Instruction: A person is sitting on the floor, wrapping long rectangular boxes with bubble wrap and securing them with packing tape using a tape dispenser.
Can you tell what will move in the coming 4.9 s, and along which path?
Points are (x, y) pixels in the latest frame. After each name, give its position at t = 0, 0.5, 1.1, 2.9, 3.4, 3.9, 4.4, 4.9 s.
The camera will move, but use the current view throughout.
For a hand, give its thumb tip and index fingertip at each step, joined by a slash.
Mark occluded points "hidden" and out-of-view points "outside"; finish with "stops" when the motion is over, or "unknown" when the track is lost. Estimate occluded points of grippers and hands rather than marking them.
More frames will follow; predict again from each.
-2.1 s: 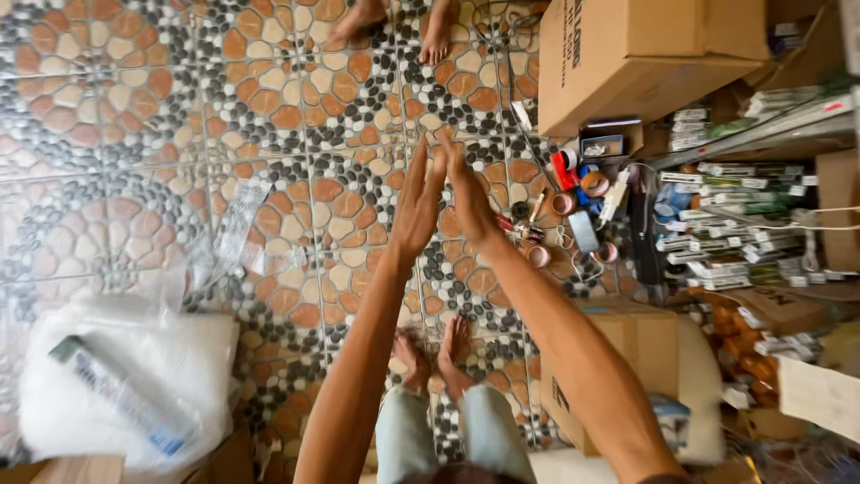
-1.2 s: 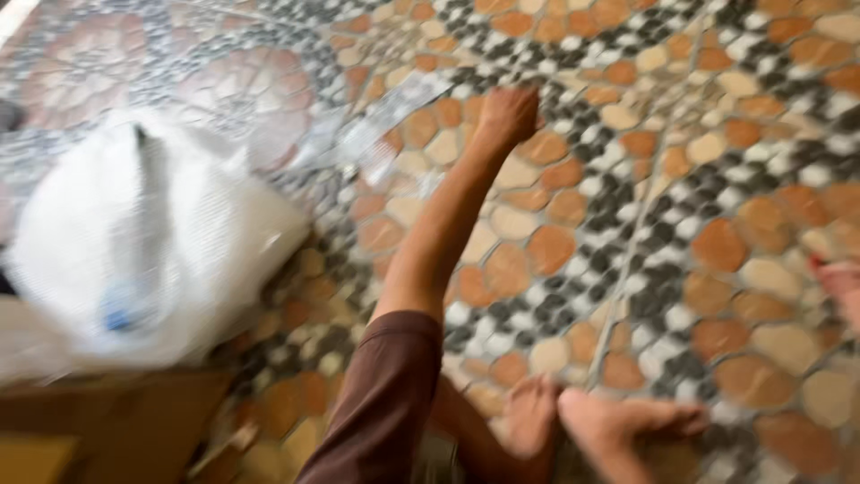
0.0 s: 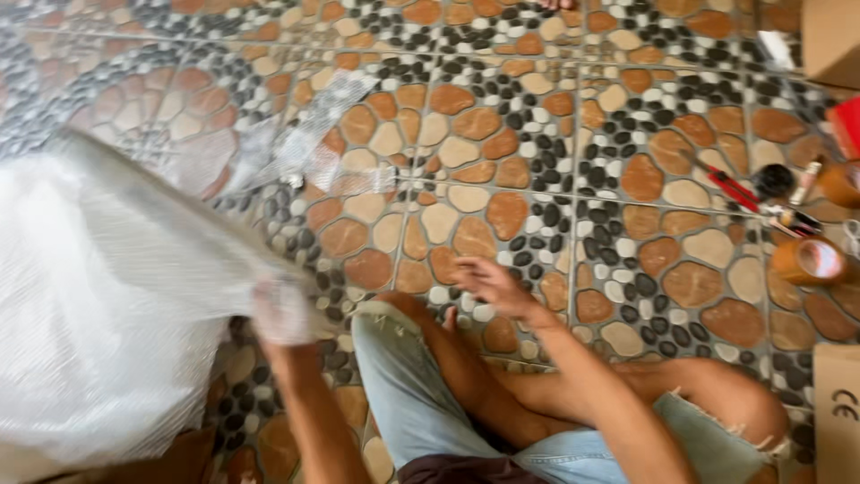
long blue and white product box: (188, 231) (513, 199) (528, 215) (488, 218) (474, 226) (473, 226) (489, 257) (501, 262)
clear bubble wrap sheet: (161, 269) (497, 206) (549, 225) (457, 279) (457, 279) (504, 229) (488, 236) (504, 241)
red tape dispenser: (847, 128) (847, 128) (847, 128) outside (729, 238) (724, 254) stops
left hand: (307, 276)/(311, 297) (556, 313)/(504, 282) (512, 280)/(494, 241) (557, 269)/(559, 250) (565, 278)/(544, 238) (483, 259)/(512, 216) (507, 284)/(533, 245) (517, 293)/(533, 244)
right hand: (461, 286)/(454, 264) (540, 279)/(538, 268) (704, 251)/(701, 260) (850, 120)/outside (718, 270)/(751, 283) (552, 322)/(573, 296) (542, 341)/(542, 327) (556, 336)/(542, 325)

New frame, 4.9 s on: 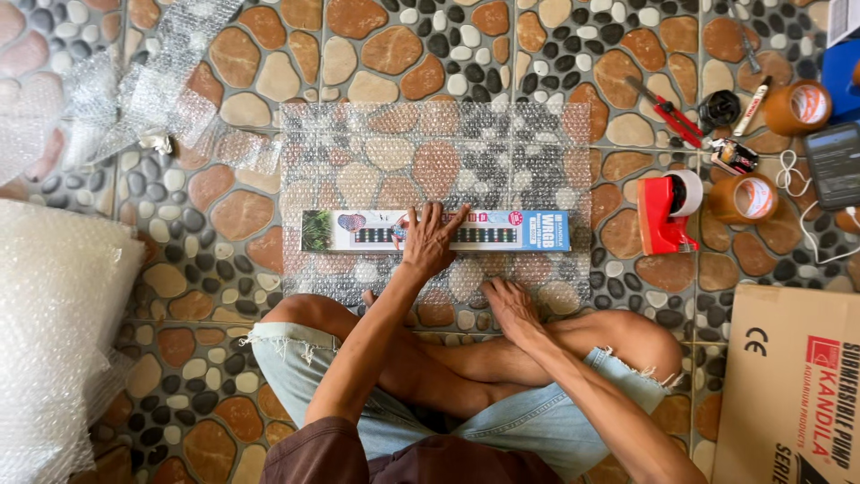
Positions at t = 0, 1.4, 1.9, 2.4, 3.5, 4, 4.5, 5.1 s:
long blue and white product box: (435, 230) (442, 228) (438, 231) (453, 228) (453, 224) (447, 221) (439, 236) (438, 239)
clear bubble wrap sheet: (435, 208) (434, 190) (426, 192) (450, 188) (449, 184) (447, 179) (434, 203) (430, 217)
left hand: (454, 265)/(468, 211) (458, 276)/(447, 248) (441, 236)/(437, 231) (420, 256)/(418, 233) (451, 299)/(449, 238) (435, 246)/(452, 213) (449, 258)/(428, 227) (447, 243)/(418, 214)
right hand: (496, 309)/(482, 298) (505, 247)/(502, 244) (682, 218)/(697, 204) (483, 222)/(498, 213) (483, 211)/(494, 215) (566, 254)/(564, 210) (554, 272)/(560, 230) (516, 228)/(525, 195)

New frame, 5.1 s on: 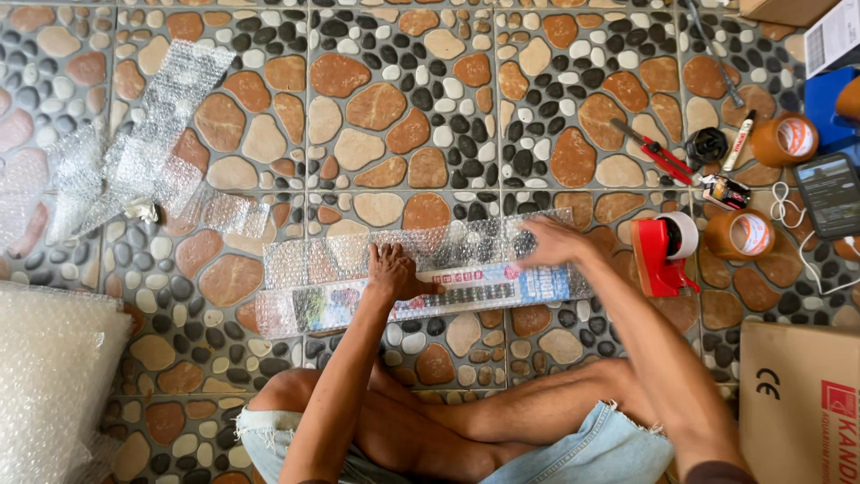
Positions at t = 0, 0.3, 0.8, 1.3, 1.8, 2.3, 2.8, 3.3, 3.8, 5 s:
long blue and white product box: (433, 292) (433, 290) (434, 293) (428, 289) (423, 279) (424, 278) (420, 276) (417, 285) (412, 281) (411, 272)
clear bubble wrap sheet: (423, 269) (425, 269) (427, 293) (412, 291) (411, 281) (409, 279) (407, 279) (403, 287) (401, 284) (399, 275)
red tape dispenser: (664, 253) (664, 253) (664, 253) (664, 252) (605, 228) (604, 233) (604, 231) (597, 238) stops
left hand: (443, 297)/(411, 267) (449, 301)/(426, 233) (448, 313)/(439, 284) (449, 316)/(439, 279) (449, 306)/(434, 269) (445, 304)/(432, 267) (446, 302)/(432, 265) (446, 305)/(432, 266) (446, 302)/(432, 265) (439, 297)/(423, 261)
right hand: (512, 280)/(519, 242) (452, 253)/(446, 237) (471, 316)/(466, 291) (672, 280)/(717, 272) (598, 267)/(626, 254) (620, 249)/(622, 256) (617, 271)/(625, 276) (620, 286)/(611, 295) (522, 242)/(532, 247) (603, 263)/(631, 253)

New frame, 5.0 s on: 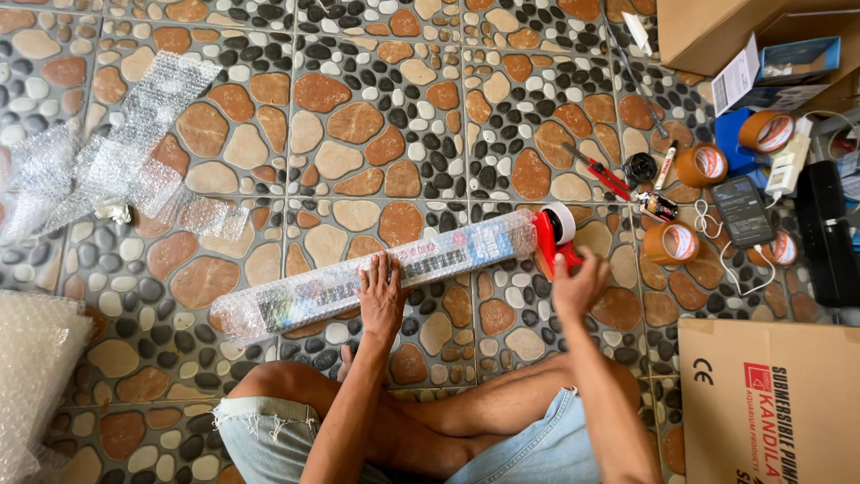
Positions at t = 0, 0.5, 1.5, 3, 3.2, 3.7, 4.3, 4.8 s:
long blue and white product box: (386, 273) (384, 273) (384, 272) (387, 270) (389, 274) (399, 256) (408, 247) (408, 245)
clear bubble wrap sheet: (375, 276) (374, 275) (375, 275) (378, 274) (379, 277) (390, 259) (400, 250) (400, 248)
red tape dispenser: (556, 239) (551, 245) (546, 250) (546, 250) (546, 250) (550, 250) (574, 261) (576, 260)
left hand: (412, 298)/(398, 262) (411, 293)/(393, 259) (412, 292)/(395, 263) (398, 294)/(374, 245) (390, 287)/(376, 246) (417, 277)/(405, 243) (356, 295)/(337, 258) (360, 299)/(338, 272)
right hand: (559, 262)/(582, 251) (567, 263)/(568, 263) (443, 272)/(462, 272) (384, 253)/(394, 261) (392, 265)/(411, 269) (538, 286)/(577, 267) (583, 279)/(587, 285) (546, 303)/(551, 306)

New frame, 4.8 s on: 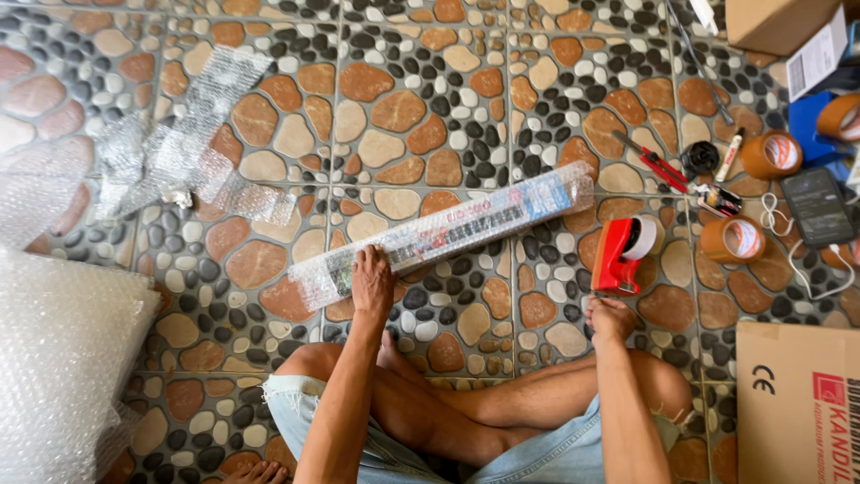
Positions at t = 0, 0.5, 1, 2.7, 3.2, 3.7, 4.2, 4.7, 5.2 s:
long blue and white product box: (447, 233) (453, 234) (443, 235) (555, 101) (555, 101) (555, 101) (555, 101) (550, 85) (531, 94)
clear bubble wrap sheet: (439, 235) (446, 236) (434, 238) (550, 107) (550, 107) (550, 107) (550, 107) (543, 88) (523, 99)
clear bubble wrap sheet: hidden hidden hidden (58, 328) (39, 300) (380, 273) (436, 288) (432, 286) (438, 263)
left hand: (399, 284)/(379, 257) (404, 281)/(384, 257) (417, 285)/(398, 240) unknown
right hand: (589, 296)/(594, 300) (392, 243)/(411, 253) (488, 301)/(496, 299) (546, 220)/(541, 211) (485, 301)/(485, 291) (514, 282)/(513, 265) (540, 247)/(550, 223) (480, 160)/(501, 138) (499, 313)/(522, 281)

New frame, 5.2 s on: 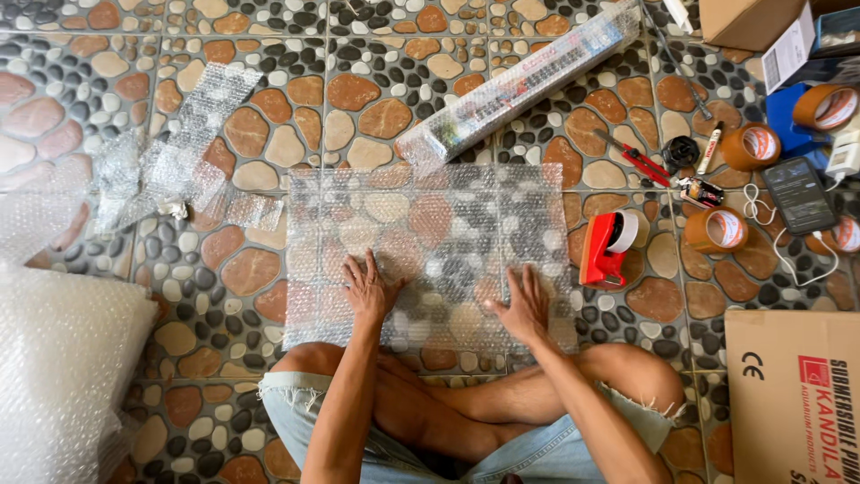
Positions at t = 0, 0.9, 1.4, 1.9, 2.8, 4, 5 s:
clear bubble wrap sheet: (427, 262) (431, 254) (431, 254) (431, 254) (431, 254) (431, 254) (428, 216)
long blue and white product box: hidden hidden hidden (88, 313) (442, 258) (438, 251) (428, 247)
left hand: (410, 285)/(368, 255) outside unknown
right hand: (488, 308)/(510, 277) outside/(216, 431) (507, 287)/(508, 279) (478, 277)/(476, 254) (552, 235)/(544, 236) (482, 358)/(481, 335) (529, 268)/(529, 239)

